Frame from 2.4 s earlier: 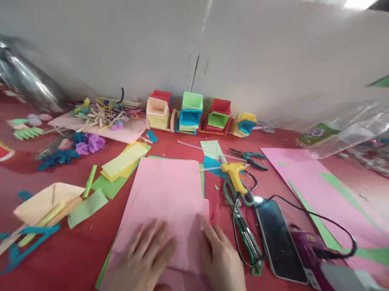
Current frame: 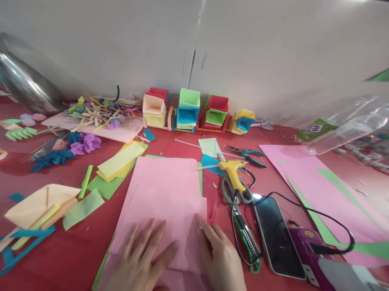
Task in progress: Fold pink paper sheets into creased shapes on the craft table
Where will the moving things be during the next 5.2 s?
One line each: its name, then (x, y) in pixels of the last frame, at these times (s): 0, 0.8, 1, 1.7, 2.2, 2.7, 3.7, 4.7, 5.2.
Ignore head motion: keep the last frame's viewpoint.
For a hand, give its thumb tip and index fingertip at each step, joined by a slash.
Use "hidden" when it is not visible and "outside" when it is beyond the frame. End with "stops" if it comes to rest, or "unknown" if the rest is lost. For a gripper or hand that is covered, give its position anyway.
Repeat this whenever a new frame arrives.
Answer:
left hand: (163, 274)/(180, 241) (164, 276)/(179, 242) (162, 275)/(179, 242) (165, 278)/(177, 244) (158, 262)/(164, 232) (141, 270)/(146, 237) outside/(139, 263) (144, 250)/(144, 219) (119, 224)/(124, 206)
right hand: (204, 234)/(197, 217) (205, 233)/(197, 216) (204, 233)/(197, 217) outside/(172, 267) outside/(193, 283) outside/(191, 279) (212, 279)/(210, 251) (199, 244)/(203, 214) (213, 237)/(217, 209)

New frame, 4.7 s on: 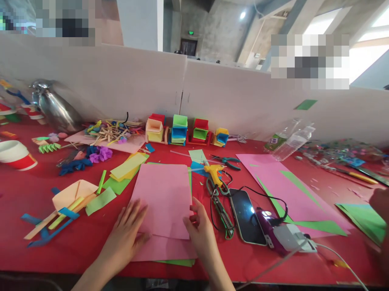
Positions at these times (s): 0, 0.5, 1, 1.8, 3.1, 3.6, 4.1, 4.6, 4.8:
pink paper sheet: (163, 200) (163, 193) (169, 198) (159, 189) (169, 174) stops
left hand: (147, 231)/(148, 207) (133, 201)/(134, 194) (160, 220)/(162, 223) (145, 202)/(141, 191) (168, 180)/(167, 182) (167, 182)/(167, 184) (163, 181)/(162, 184) (166, 182)/(167, 184) (159, 176)/(159, 178)
right hand: (188, 217)/(191, 198) (195, 206)/(199, 192) (166, 218)/(166, 217) (163, 212)/(160, 209) (173, 182)/(171, 181) (172, 184)/(171, 184) (178, 182)/(176, 184) (176, 184)/(174, 185) (186, 179)/(185, 180)

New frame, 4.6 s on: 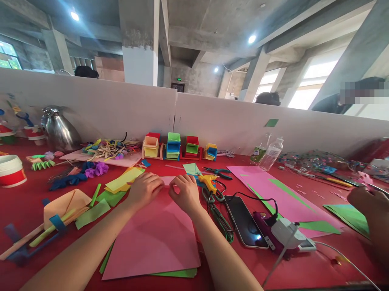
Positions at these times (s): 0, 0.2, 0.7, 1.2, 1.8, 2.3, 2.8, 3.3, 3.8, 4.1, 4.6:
pink paper sheet: (167, 181) (166, 180) (165, 181) (165, 180) (163, 179) (163, 178) (172, 201) (157, 205) (157, 214) (161, 209) (158, 215)
left hand: (164, 185)/(164, 188) (157, 179)/(156, 182) (163, 184)/(163, 187) (156, 183)/(156, 187) (142, 173)/(142, 175) (140, 165)/(141, 169) (160, 178)/(166, 188) (157, 177)/(159, 179) (153, 180)/(160, 184) (140, 178)/(140, 180) (145, 213)/(154, 194)
right hand: (172, 187)/(171, 188) (182, 182)/(181, 183) (167, 184)/(164, 185) (174, 183)/(171, 185) (185, 177)/(183, 178) (186, 174)/(183, 175) (182, 176)/(181, 178) (166, 185)/(167, 176) (152, 197)/(159, 176) (179, 195)/(174, 186) (182, 198)/(189, 180)

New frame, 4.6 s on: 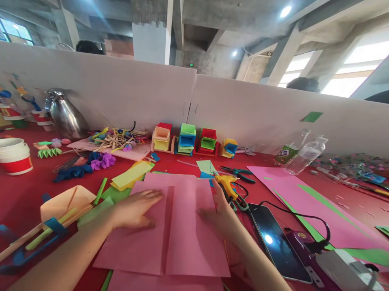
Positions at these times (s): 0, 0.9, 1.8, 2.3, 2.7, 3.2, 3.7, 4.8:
pink paper sheet: (170, 225) (168, 237) (168, 235) (167, 236) (167, 236) (166, 239) (166, 236) (166, 233)
left hand: (154, 221)/(164, 197) (164, 212)/(169, 194) (167, 215)/(169, 193) (167, 213)/(169, 194) (164, 208)/(169, 193) unknown
right hand: (200, 208)/(207, 184) (209, 215)/(202, 207) (208, 215)/(202, 215) (210, 212)/(202, 205) (207, 210)/(202, 215) (209, 212)/(202, 214) (212, 207)/(206, 203) (213, 206)/(208, 200)

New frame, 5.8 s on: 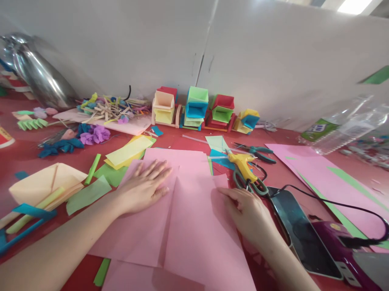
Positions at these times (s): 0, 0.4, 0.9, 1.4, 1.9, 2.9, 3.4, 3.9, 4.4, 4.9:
pink paper sheet: (172, 210) (172, 210) (173, 197) (173, 198) (172, 198) (172, 192) (172, 186) stops
right hand: (228, 198)/(217, 192) (229, 195)/(218, 190) (225, 192)/(218, 183) (227, 194)/(218, 189) (228, 193)/(220, 188) (226, 196)/(218, 189) (227, 192)/(221, 183) (226, 196)/(219, 190) (227, 200)/(219, 193) (228, 200)/(220, 194)

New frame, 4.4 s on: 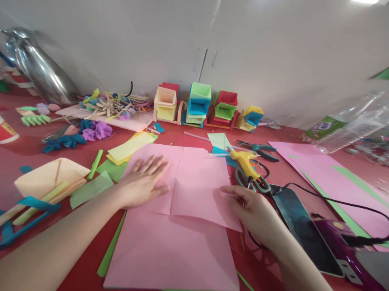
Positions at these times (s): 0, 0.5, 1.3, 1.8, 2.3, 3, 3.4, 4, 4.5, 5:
pink paper sheet: (175, 180) (175, 180) (175, 173) (176, 173) (175, 173) (177, 173) (176, 169) (175, 173) stops
right hand: (229, 197)/(220, 190) (230, 197)/(221, 191) (230, 191)/(223, 183) (231, 194)/(224, 189) (229, 191)/(224, 181) (230, 196)/(225, 189) (228, 192)/(225, 182) (224, 193)/(221, 177) (222, 198)/(216, 189) (223, 199)/(217, 190)

